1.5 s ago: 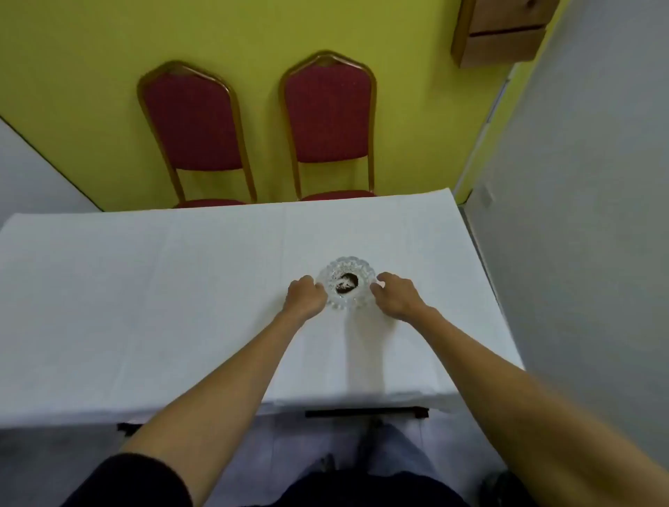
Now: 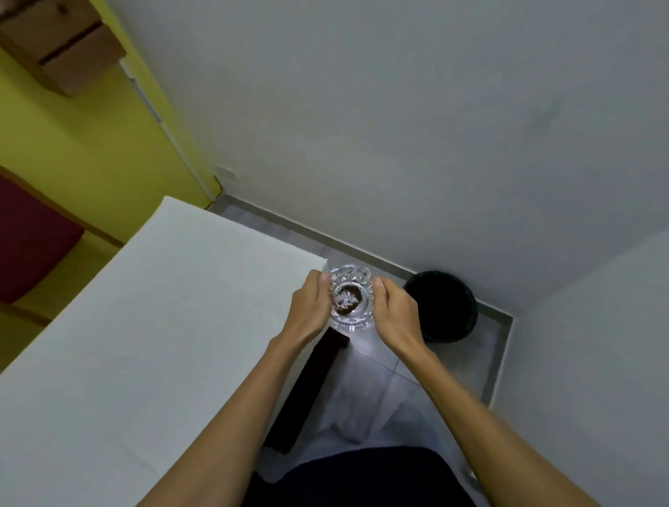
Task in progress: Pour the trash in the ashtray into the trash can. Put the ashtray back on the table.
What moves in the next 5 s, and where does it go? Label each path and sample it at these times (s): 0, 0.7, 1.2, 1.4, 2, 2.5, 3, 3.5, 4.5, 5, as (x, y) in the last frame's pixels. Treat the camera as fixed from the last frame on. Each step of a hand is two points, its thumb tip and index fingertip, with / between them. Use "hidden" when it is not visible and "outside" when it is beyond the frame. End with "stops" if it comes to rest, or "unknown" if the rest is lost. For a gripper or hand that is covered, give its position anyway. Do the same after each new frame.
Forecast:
clear glass ashtray: (350, 297) (469, 291) (434, 304) (429, 309) (428, 306) (421, 312) (423, 310) (425, 315) (429, 308) (445, 313)
left hand: (325, 272)/(330, 290) (452, 264)/(451, 279) (422, 286)/(423, 293) (418, 294)/(419, 301) (414, 293)/(418, 302) (408, 300)/(404, 289) (410, 301)/(402, 290) (410, 302)/(402, 292) (419, 304)/(423, 299) (430, 305)/(429, 299)
right hand: (378, 279)/(369, 298) (499, 284)/(484, 287) (453, 300)/(449, 296) (444, 310)/(445, 300) (432, 316)/(433, 311) (431, 308)/(424, 312) (435, 310)/(427, 314) (437, 315)/(431, 318) (440, 312)/(448, 305) (464, 312)/(456, 309)

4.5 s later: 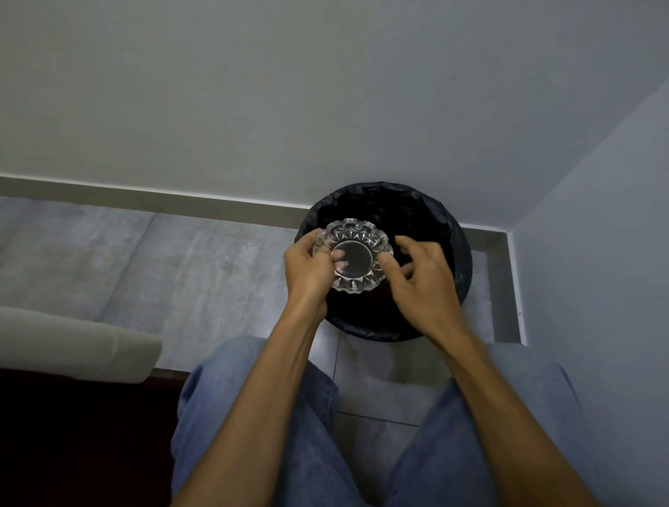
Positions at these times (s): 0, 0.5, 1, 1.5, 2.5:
clear glass ashtray: (353, 255) (395, 236) hidden hidden hidden
left hand: (329, 253)/(336, 238) (333, 224)/(331, 213) unknown
right hand: (382, 254)/(395, 234) (461, 210)/(427, 211) unknown

